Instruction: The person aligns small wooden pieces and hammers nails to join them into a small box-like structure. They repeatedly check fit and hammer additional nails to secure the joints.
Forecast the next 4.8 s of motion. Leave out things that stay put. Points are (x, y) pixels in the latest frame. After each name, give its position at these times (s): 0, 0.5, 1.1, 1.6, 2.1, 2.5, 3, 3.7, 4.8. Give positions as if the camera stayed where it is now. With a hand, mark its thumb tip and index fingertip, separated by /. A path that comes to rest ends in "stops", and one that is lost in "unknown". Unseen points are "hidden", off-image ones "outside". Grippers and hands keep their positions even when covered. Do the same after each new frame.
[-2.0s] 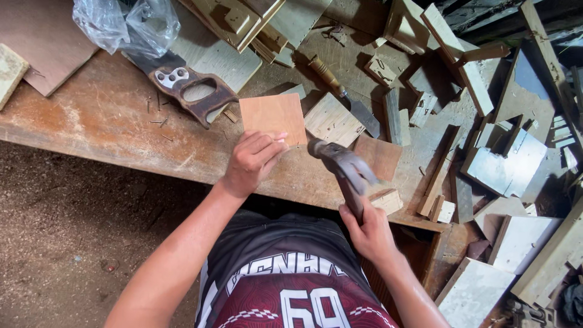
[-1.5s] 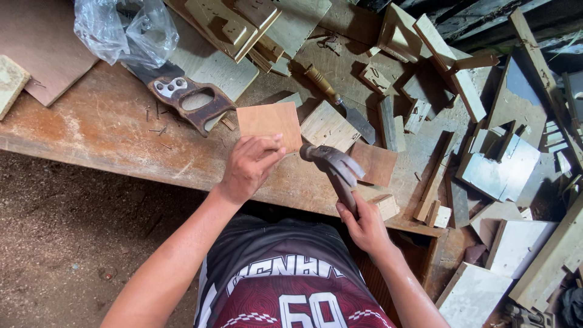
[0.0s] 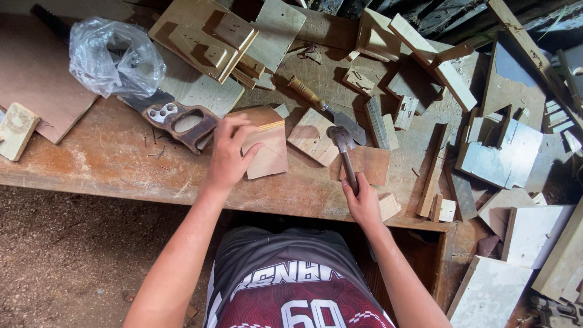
claw hammer: (346, 159) (348, 158) (349, 161) (332, 175) (336, 177) (327, 174) (332, 173) (332, 176) (314, 179)
orange-tan plywood square: (258, 123) (253, 124) (254, 131) (263, 144) (273, 147) (279, 147) (283, 145) (283, 144) (265, 146)
pale pinkish plywood square: (266, 155) (266, 155) (266, 155) (253, 174) (269, 166) (265, 158) (260, 149) (227, 172) (227, 172)
small pale wood block: (386, 207) (372, 212) (364, 215) (381, 207) stops
left hand: (262, 145)/(254, 131) (244, 128)/(238, 120) (246, 137)/(242, 129) (271, 138)/(258, 122) (292, 123)/(287, 116) (292, 121)/(291, 122) (299, 131)/(309, 99) (303, 133)/(289, 109) (257, 118)/(256, 125)
right hand: (344, 181)/(350, 183) (351, 182)/(362, 177) (350, 184)/(359, 181) (335, 200)/(341, 203) (337, 203)/(341, 206) (332, 201)/(340, 202) (335, 199)/(342, 201) (335, 199)/(343, 202) (319, 206)/(325, 204)

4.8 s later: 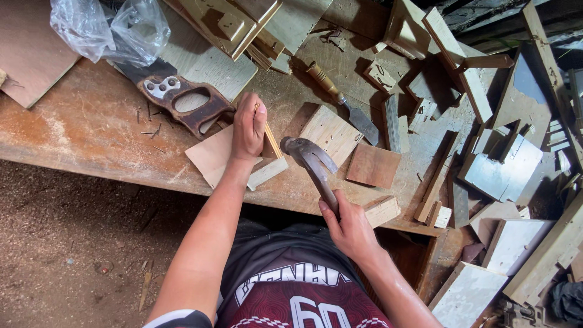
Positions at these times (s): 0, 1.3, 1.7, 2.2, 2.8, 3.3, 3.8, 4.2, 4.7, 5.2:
claw hammer: (318, 177) (323, 172) (321, 169) (325, 164) (328, 151) (337, 158) (324, 166) (296, 161) (303, 163) (301, 160)
orange-tan plywood square: (268, 137) (268, 138) (269, 136) (269, 140) (268, 134) (264, 121) (257, 121) (257, 118) (261, 110) (255, 96)
left hand: (262, 104)/(258, 111) (260, 106)/(258, 113) (259, 108)/(258, 113) (260, 107)/(260, 110) (267, 108)/(261, 111) (260, 118)/(262, 116) (256, 129)/(244, 126) (259, 128)/(246, 107) (267, 124)/(243, 85) (264, 107)/(234, 64)
right hand: (322, 206)/(328, 204) (332, 212)/(343, 212) (330, 207)/(340, 207) (333, 198)/(344, 194) (332, 184)/(340, 186) (336, 189)/(340, 197) (329, 198)/(336, 194) (304, 189)/(311, 187) stops

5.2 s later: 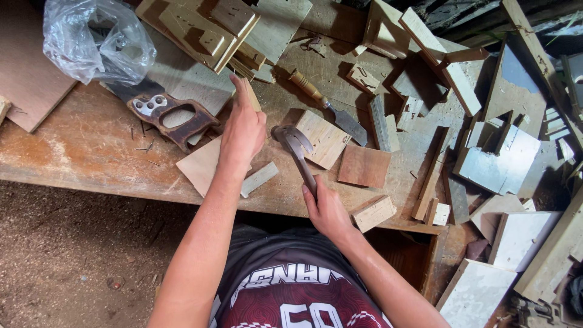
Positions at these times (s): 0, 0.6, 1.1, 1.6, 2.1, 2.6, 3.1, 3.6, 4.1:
claw hammer: (300, 160) (295, 152) (303, 153) (307, 155) (320, 161) (306, 164) (311, 161) (305, 163) (315, 156)
orange-tan plywood square: (251, 100) (254, 98) (255, 100) (261, 99) (258, 119) (273, 119) (279, 120) (275, 122) (263, 126)
left hand: (260, 111)/(228, 71) (265, 115)/(236, 73) (263, 113)/(234, 72) (267, 108)/(239, 64) (253, 134)/(240, 89) (282, 125)/(276, 98) (286, 118)/(281, 102) (280, 121)/(275, 107) (258, 125)/(252, 102)
right hand: (305, 187)/(311, 185) (305, 181)/(312, 179) (308, 184)/(315, 179) (311, 186)/(317, 184) (323, 190)/(329, 186) (311, 190)/(318, 187) (315, 187)/(324, 181) (313, 190)/(320, 187) (319, 186)/(325, 183)

